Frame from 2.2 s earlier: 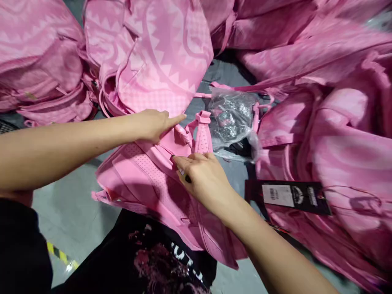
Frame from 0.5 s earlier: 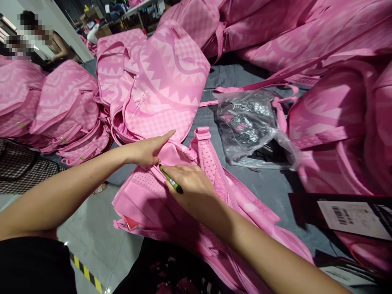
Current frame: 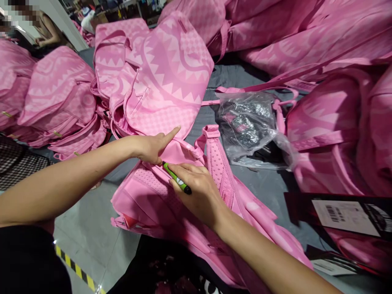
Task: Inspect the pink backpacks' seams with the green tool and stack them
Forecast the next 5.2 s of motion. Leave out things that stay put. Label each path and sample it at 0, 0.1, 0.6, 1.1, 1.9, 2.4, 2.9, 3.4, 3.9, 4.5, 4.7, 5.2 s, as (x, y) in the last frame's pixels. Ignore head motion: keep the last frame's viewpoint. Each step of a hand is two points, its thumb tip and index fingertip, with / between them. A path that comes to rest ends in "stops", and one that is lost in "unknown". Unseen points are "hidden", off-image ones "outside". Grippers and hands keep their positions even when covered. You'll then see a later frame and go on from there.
pink patterned backpack: (187, 212) (187, 213) (187, 212) (186, 212) (183, 202) (177, 201) (178, 204) (181, 209) (178, 209) (182, 216) stops
green pen-shaped tool: (177, 178) (177, 178) (180, 180) (177, 177) (171, 174) (319, 201) (293, 172) (283, 160) (316, 160) (180, 174) (175, 175) (175, 170)
small black card: hidden hidden hidden hidden hidden hidden hidden (261, 160) (271, 150) (172, 173) hidden hidden
left hand: (161, 163)/(178, 126) (160, 164)/(178, 126) (156, 160)/(176, 132) (157, 159)/(177, 132) (160, 158)/(175, 133) (160, 156)/(175, 134) (158, 157)/(175, 135) (158, 160)/(175, 133) (157, 164)/(174, 133) (150, 177)/(146, 147) (153, 173)/(148, 146) (153, 174)/(148, 146)
right hand: (172, 178)/(165, 167) (173, 178)/(165, 166) (172, 177)/(165, 167) (170, 176)/(163, 167) (168, 178)/(162, 167) (263, 173)/(239, 159) (251, 157)/(257, 156) (271, 162)/(266, 156) (289, 154)/(286, 152) (183, 177)/(175, 174) (178, 173)/(176, 175) (169, 168)/(169, 165)

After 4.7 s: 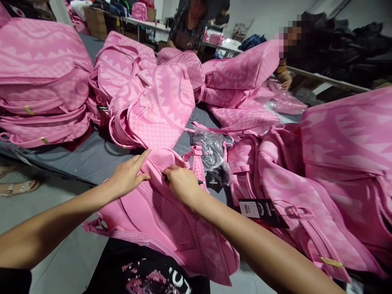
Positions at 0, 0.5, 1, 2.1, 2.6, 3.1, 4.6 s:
pink patterned backpack: (165, 212) (165, 213) (168, 212) outside (189, 40) stops
pink patterned backpack: (156, 106) (156, 106) (156, 106) (156, 106) (167, 111) (159, 110) (167, 184)
green pen-shaped tool: (167, 177) (169, 173) (227, 192) (315, 158) (300, 203) (282, 259) (207, 276)
left hand: (148, 174)/(149, 150) (149, 174)/(149, 149) (148, 177)/(146, 154) (226, 4)/outside (174, 84)/(161, 57) (133, 113)/(121, 105) (169, 232)/(175, 206)
right hand: (171, 176)/(166, 178) (165, 171)/(162, 168) (198, 188)/(192, 190) (286, 152)/(269, 152) unknown

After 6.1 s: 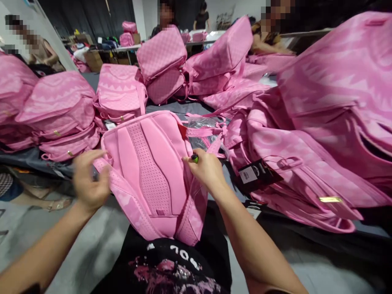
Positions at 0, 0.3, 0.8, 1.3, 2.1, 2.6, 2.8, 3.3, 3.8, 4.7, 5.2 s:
pink patterned backpack: (153, 176) (149, 176) (154, 169) (147, 158) (145, 158) (144, 159) (145, 159) (148, 163) (147, 163) (160, 211) (164, 199)
green pen-shaped tool: (195, 158) (189, 162) (198, 158) (205, 164) (200, 164) (201, 161) (202, 161) (202, 161) (201, 159) (183, 177) (166, 184)
right hand: (186, 161)/(191, 161) (184, 162)/(186, 159) (190, 154)/(192, 154) (191, 164)/(195, 160) (187, 160)/(188, 162) (188, 158)/(189, 161) (189, 159)/(189, 161) (190, 159)/(189, 161) (189, 157)/(189, 159) (177, 176)/(165, 169) (162, 183)/(154, 174)

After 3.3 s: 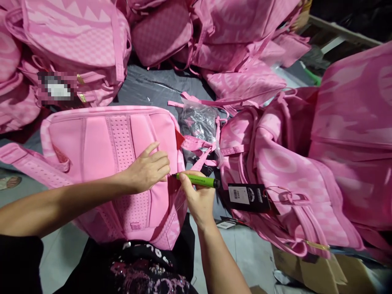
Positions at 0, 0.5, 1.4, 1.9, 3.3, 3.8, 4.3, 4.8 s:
pink patterned backpack: (116, 170) (114, 174) (126, 269) (137, 223) (139, 212) (134, 215) (128, 209) (123, 210)
green pen-shaped tool: (197, 180) (197, 180) (169, 225) (140, 215) (150, 186) (152, 192) (144, 194) (138, 198)
left hand: (170, 175)/(165, 171) (168, 177)/(162, 173) (119, 205)/(120, 198) (133, 166)/(136, 130) (138, 168)/(158, 147) (133, 166)/(148, 133) (135, 167)/(148, 133) (133, 163)/(148, 135)
right hand: (181, 174)/(179, 174) (181, 175)/(179, 175) (160, 219)/(141, 207) (135, 210)/(123, 198) (141, 190)/(134, 185) (144, 192)/(138, 182) (137, 190)/(133, 182) (132, 190)/(130, 182)

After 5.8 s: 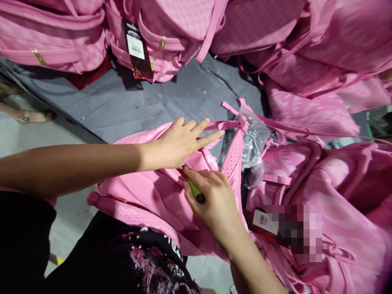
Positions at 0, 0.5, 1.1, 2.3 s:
pink patterned backpack: (164, 192) (179, 208) (185, 202) (190, 205)
green pen-shaped tool: (194, 186) (184, 181) (189, 182) (184, 180)
left hand: (187, 155)/(221, 132) (164, 155)/(209, 122) (161, 146)/(204, 127) (159, 145)/(193, 119)
right hand: (189, 181)/(183, 171) (177, 178)/(172, 164) (183, 179)/(177, 166) (180, 178)/(175, 173)

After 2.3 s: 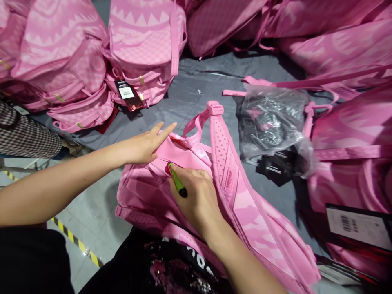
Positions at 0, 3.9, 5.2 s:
pink patterned backpack: (202, 208) (148, 206) (183, 206)
green pen-shaped tool: (178, 180) (193, 175) (173, 168)
small black card: hidden (153, 164) (167, 164)
left hand: (154, 154)/(175, 125) (145, 168)/(160, 159) (148, 175)/(136, 154)
right hand: (172, 179)/(168, 175) (171, 176)/(174, 173) (171, 170)/(170, 172)

